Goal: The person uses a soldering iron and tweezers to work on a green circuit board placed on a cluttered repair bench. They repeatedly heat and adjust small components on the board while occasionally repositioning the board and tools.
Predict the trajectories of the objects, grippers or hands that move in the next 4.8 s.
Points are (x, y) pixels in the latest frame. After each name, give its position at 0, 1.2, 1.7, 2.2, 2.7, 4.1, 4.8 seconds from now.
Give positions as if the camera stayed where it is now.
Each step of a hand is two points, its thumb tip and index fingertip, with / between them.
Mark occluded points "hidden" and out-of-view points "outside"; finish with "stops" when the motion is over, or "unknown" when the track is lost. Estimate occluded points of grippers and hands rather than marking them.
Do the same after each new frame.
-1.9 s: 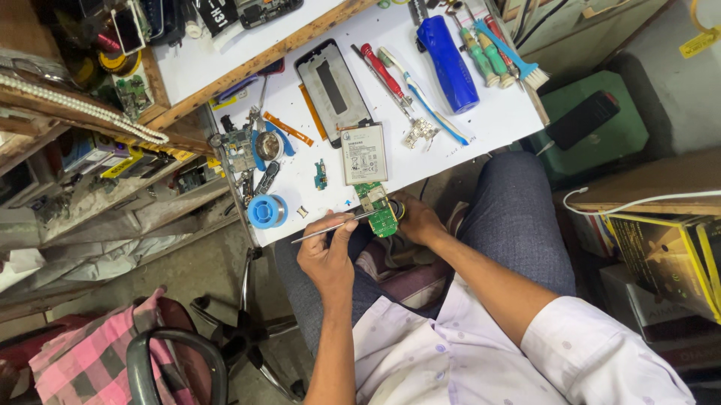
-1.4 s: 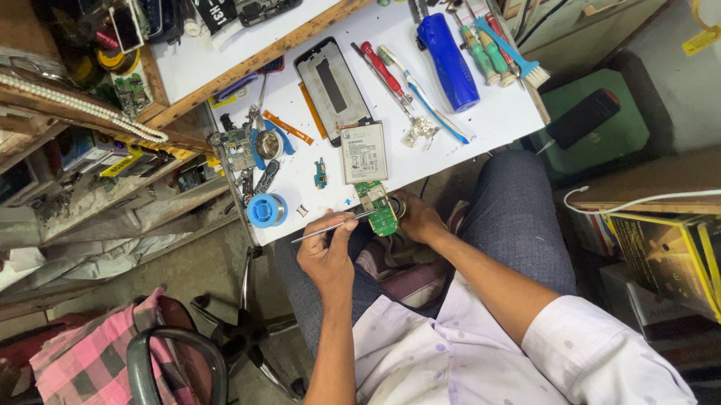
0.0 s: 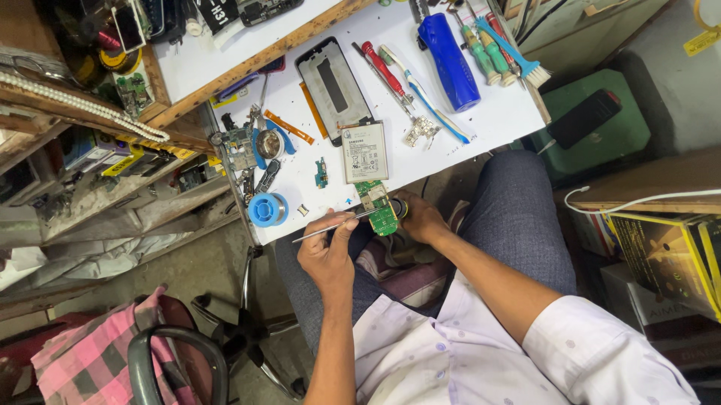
left hand: (352, 219)/(344, 221) (353, 219)/(344, 220) (352, 220)/(343, 220) (353, 220)/(344, 221) (353, 224)/(345, 225) (342, 226)/(326, 219) (341, 227)/(326, 219)

